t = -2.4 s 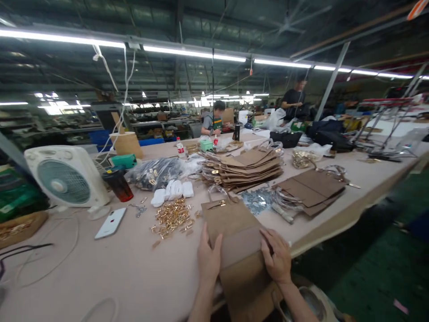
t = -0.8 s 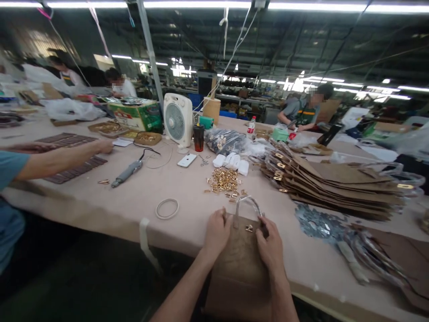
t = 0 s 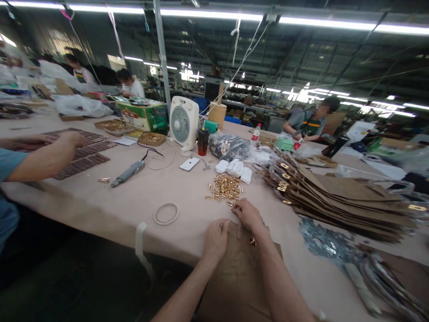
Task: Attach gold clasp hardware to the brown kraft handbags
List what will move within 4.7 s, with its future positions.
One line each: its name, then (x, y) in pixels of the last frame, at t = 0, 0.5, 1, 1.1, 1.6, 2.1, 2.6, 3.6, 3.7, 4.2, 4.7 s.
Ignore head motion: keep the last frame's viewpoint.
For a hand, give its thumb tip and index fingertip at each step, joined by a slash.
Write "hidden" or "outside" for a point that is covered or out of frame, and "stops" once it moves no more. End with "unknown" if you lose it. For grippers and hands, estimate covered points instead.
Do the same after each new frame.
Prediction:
brown handbag panel with handle: (235, 273) (248, 267) (251, 269) (250, 270) (250, 269) (250, 268) (250, 269) (253, 271) (253, 270) stops
small gold clasp: (231, 204) (246, 221) (245, 223) (244, 224) (242, 225) (242, 223) (242, 224) (238, 225) stops
left hand: (228, 220)/(231, 228) (228, 212)/(232, 216) (230, 214)/(234, 215) (230, 214)/(234, 215) (232, 215)/(235, 215) (232, 216)/(235, 215) (232, 216)/(235, 216) (232, 217)/(234, 215) (232, 217)/(233, 212) stops
right hand: (236, 208)/(234, 209) (250, 220)/(251, 220) (249, 228)/(247, 224) (247, 229)/(246, 225) (244, 228)/(244, 225) (243, 226)/(242, 223) (242, 227)/(241, 223) (241, 223)/(238, 221) (245, 220)/(242, 215) (231, 202)/(228, 201) (245, 201)/(243, 202)

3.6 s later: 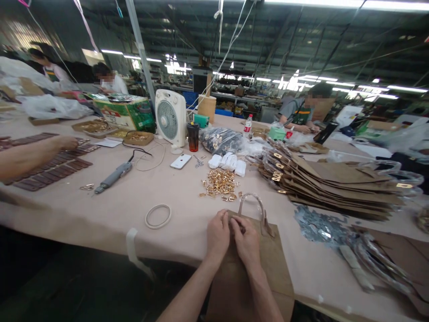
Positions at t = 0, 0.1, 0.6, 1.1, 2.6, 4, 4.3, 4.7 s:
brown handbag panel with handle: (249, 268) (249, 267) (248, 264) (250, 264) (257, 268) (253, 281) stops
small gold clasp: (232, 222) (232, 222) (231, 226) (232, 225) hidden (230, 235) stops
small gold clasp: hidden hidden hidden (233, 199) (285, 230) (278, 237) (277, 236) hidden
left hand: (226, 214)/(228, 211) (225, 214)/(227, 208) (224, 214)/(226, 207) (224, 213)/(225, 206) (285, 229)/(285, 224) (277, 249)/(261, 229) (278, 248)/(261, 229) (278, 245)/(261, 229)
right hand: (235, 220)/(232, 217) (239, 216)/(236, 211) (225, 198)/(222, 198) (238, 196)/(236, 197) (287, 240)/(283, 235) (281, 241)/(279, 236) (279, 241)/(277, 236) (277, 241)/(274, 236)

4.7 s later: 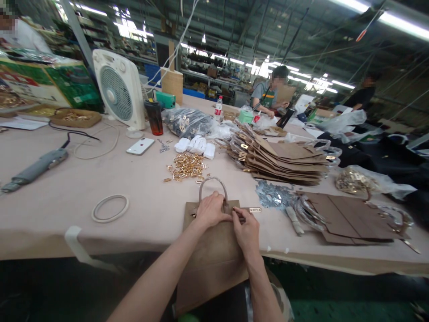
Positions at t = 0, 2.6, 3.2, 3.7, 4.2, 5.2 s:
brown handbag panel with handle: (213, 250) (199, 237) (205, 245) (206, 242) (209, 232) (211, 236)
left hand: (236, 216)/(223, 205) (186, 223)/(192, 203) (201, 191)/(210, 201) unknown
right hand: (235, 213)/(233, 209) (231, 247)/(239, 221) (249, 225)/(242, 205) (237, 211)/(237, 203) (235, 210)/(230, 204) (268, 203)/(269, 203)

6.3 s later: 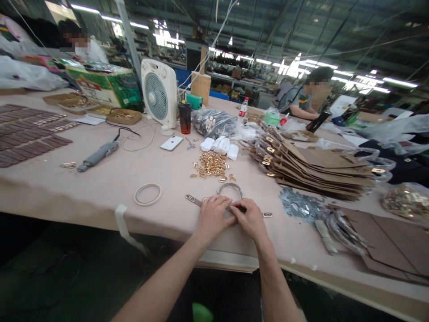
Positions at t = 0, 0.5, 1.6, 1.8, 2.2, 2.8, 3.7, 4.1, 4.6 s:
small silver backing plate: hidden hidden hidden (299, 212) (310, 214) (269, 208) (253, 213) (254, 215) (257, 215)
left hand: (235, 215)/(233, 202) (234, 215)/(233, 202) (241, 215)/(236, 200) (243, 217)/(245, 204) (259, 223)/(256, 213) (259, 221)/(257, 219) (259, 224)/(256, 211) (259, 222)/(257, 211) (261, 222)/(259, 215)
right hand: (232, 208)/(231, 208) (233, 208)/(230, 209) (294, 210)/(295, 207) (295, 210)/(295, 208) (308, 212)/(306, 211) (270, 208)/(267, 206) (256, 213)/(253, 213) (258, 213)/(256, 212) (262, 215)/(259, 214)

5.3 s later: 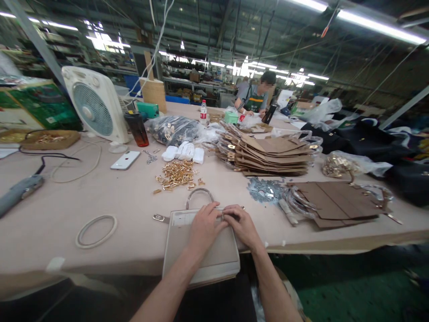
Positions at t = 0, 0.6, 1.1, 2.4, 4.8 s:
right hand: (225, 216)/(222, 215) (224, 215)/(221, 214) (239, 207)/(237, 201) (252, 188)/(253, 188) unknown

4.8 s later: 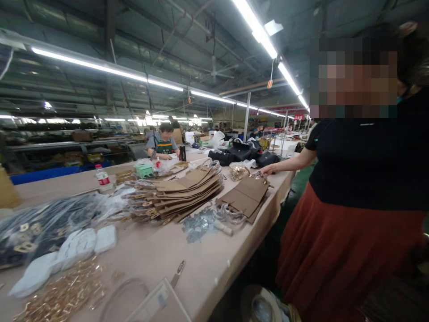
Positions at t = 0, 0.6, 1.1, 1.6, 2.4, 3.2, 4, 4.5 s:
small silver backing plate: hidden hidden (156, 306) (156, 306) hidden hidden (191, 311) (170, 297)

